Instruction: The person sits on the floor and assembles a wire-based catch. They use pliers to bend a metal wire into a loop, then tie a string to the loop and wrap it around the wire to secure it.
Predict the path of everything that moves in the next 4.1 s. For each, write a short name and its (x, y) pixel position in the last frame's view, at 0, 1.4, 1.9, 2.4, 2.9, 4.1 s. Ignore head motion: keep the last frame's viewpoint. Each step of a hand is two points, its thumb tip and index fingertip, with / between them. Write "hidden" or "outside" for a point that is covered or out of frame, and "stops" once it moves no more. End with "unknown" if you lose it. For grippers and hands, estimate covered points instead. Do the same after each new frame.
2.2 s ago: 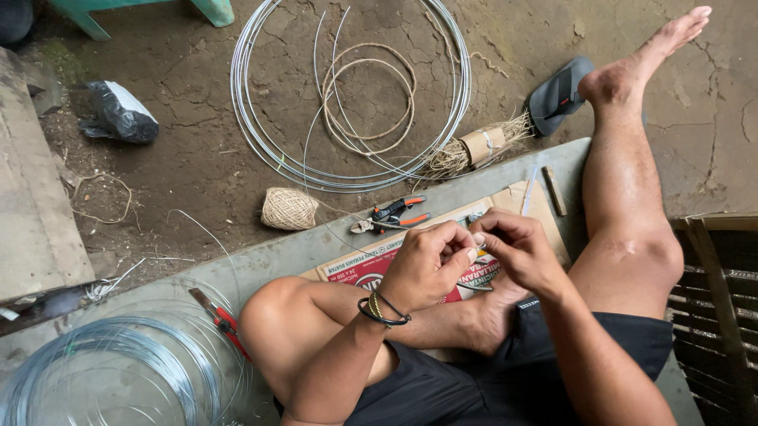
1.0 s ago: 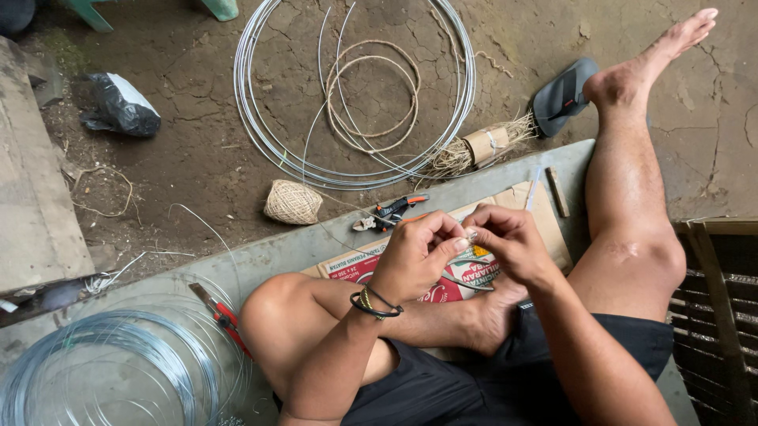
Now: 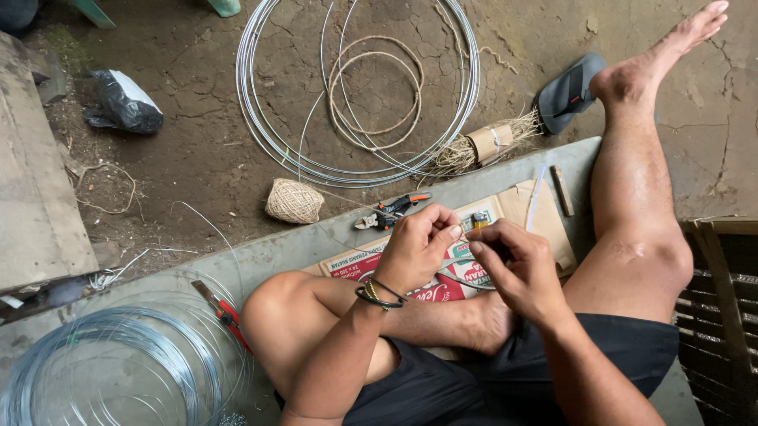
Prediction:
thin metal wire with a looped end: (309, 185) (294, 235) (298, 235) (296, 237) (299, 240) (248, 295)
left hand: (460, 226)/(457, 225) (445, 223)/(442, 223) (455, 239)/(449, 241) (457, 244)/(452, 241) (441, 219)/(437, 218) (402, 232)/(397, 229)
right hand: (474, 248)/(473, 238) (462, 240)/(462, 233) (458, 244)/(454, 242) (463, 227)/(462, 223) (461, 244)/(456, 231) (430, 259)/(422, 246)

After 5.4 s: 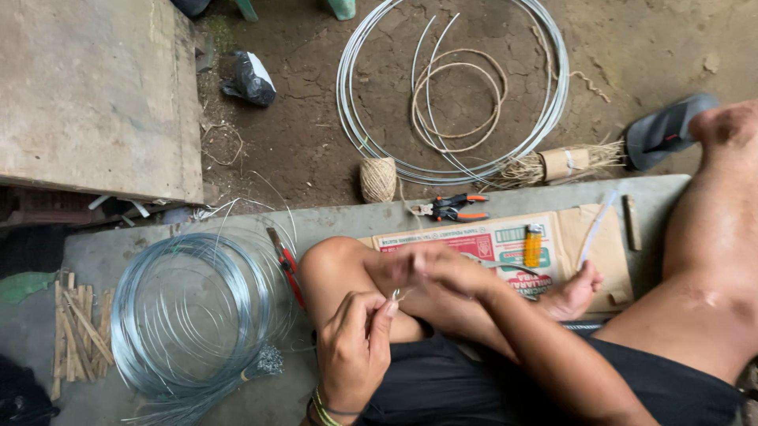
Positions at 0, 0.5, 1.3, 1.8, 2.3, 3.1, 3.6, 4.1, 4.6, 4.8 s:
ball of jute twine: (378, 180) (376, 185) outside (743, 335) (735, 336) stops
thin metal wire with a looped end: (302, 346) (307, 304) hidden hidden (441, 281) (391, 290) (400, 282) (408, 280) (400, 274) (396, 275)
left hand: (391, 301)/(382, 306) (356, 327)/(348, 333) (654, 254)/(666, 282) (636, 259)/(638, 280) (516, 259)/(510, 253) (513, 281)/(508, 277) (523, 275)/(518, 270) (537, 297)/(533, 293) (517, 286)/(517, 284) (514, 270)/(508, 270)
right hand: (412, 259)/(395, 257) (382, 190)/(383, 162) outside outside/(756, 350) (694, 298)/(715, 275) (526, 309)/(521, 305) (536, 321)/(532, 317) (526, 305)/(520, 299) (535, 277)/(541, 272) (538, 307)/(542, 302)

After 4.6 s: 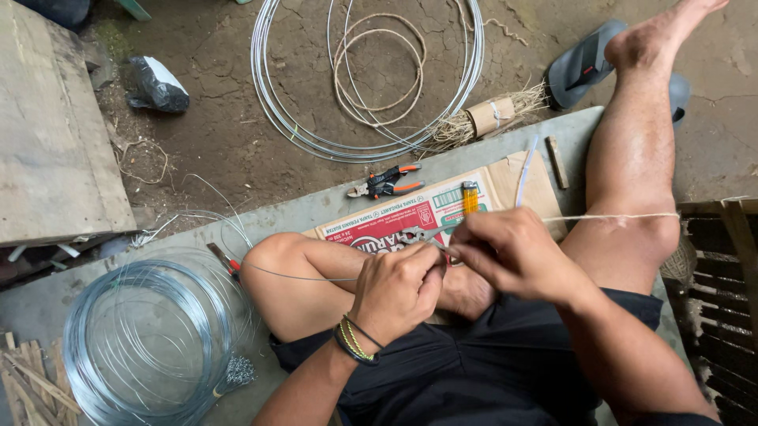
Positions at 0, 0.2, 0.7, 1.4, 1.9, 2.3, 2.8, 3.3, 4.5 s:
thin metal wire with a looped end: (320, 279) (318, 280) (320, 292) (317, 289) (317, 290) (316, 291) (317, 292) stops
left hand: (439, 266)/(440, 264) (436, 251)/(431, 252) (442, 271)/(440, 270) (436, 252)/(434, 252) (435, 259)/(444, 254) (435, 258)/(435, 257) (437, 267)/(438, 265) (439, 271)/(438, 269) (445, 275)/(445, 271)
right hand: (457, 253)/(461, 247) (465, 282)/(468, 277) (443, 239)/(447, 244) (456, 266)/(456, 270) (457, 247)/(461, 242) (463, 268)/(459, 268) (452, 250)/(455, 246) (458, 260)/(456, 260) (446, 237)/(450, 236)

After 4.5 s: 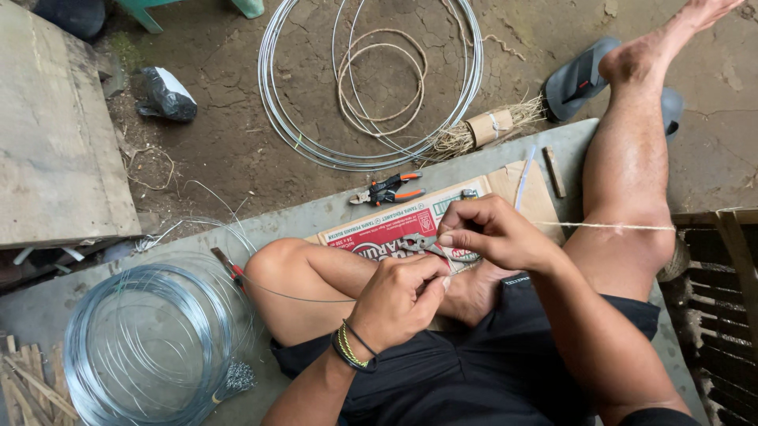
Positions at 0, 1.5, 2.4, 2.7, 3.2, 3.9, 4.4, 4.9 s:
left hand: (444, 280)/(445, 275) (443, 277)/(443, 276) (434, 270)/(436, 267) (441, 286)/(443, 283) (433, 262)/(436, 259) (445, 271)/(449, 268) (444, 278)/(446, 276) (438, 270)/(440, 268)
right hand: (446, 243)/(450, 242) (458, 277)/(454, 274) (468, 282)/(461, 279) (454, 240)/(458, 245) (477, 296)/(474, 288) (472, 267)/(473, 257) (461, 258)/(459, 261) (474, 283)/(475, 274)

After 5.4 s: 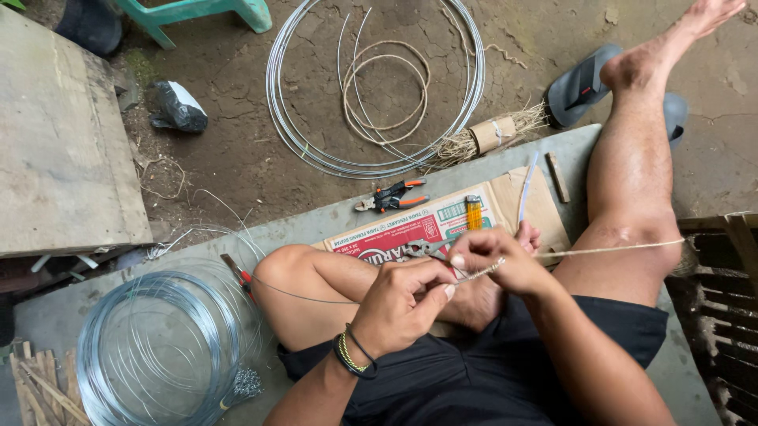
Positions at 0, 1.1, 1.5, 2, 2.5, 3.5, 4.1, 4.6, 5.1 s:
left hand: (448, 286)/(450, 284) (443, 286)/(444, 285) (435, 270)/(437, 269) (446, 289)/(448, 288) (439, 269)/(440, 270) (437, 266)/(435, 266) (430, 280)/(442, 271) (431, 269)/(435, 266) (431, 274)/(438, 268)
right hand: (456, 260)/(456, 263) (450, 244)/(453, 245) (476, 315)/(478, 306) (450, 248)/(453, 249) (477, 312)/(476, 306) (469, 306)/(472, 299) (449, 248)/(449, 242) (465, 277)/(461, 275) (460, 261)/(459, 256)

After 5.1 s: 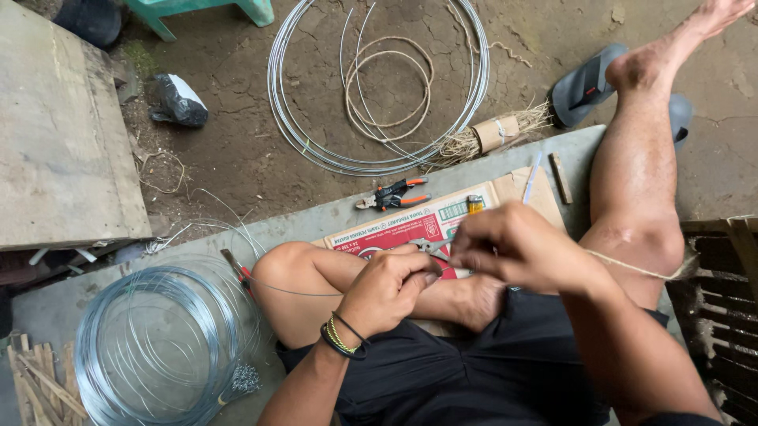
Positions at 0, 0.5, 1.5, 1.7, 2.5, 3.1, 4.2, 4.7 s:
left hand: (432, 276)/(440, 271) (436, 280)/(441, 276) (438, 281)/(445, 278) (439, 281)/(445, 279) (435, 284)/(441, 282) (425, 259)/(428, 256) (437, 268)/(439, 267) (444, 282)/(449, 277)
right hand: (463, 264)/(461, 259) (460, 268)/(458, 267) (453, 247)/(452, 244) (452, 232)/(453, 229) (449, 253)/(452, 253) (471, 314)/(479, 310) (466, 303)/(463, 300) (467, 243)/(465, 241)

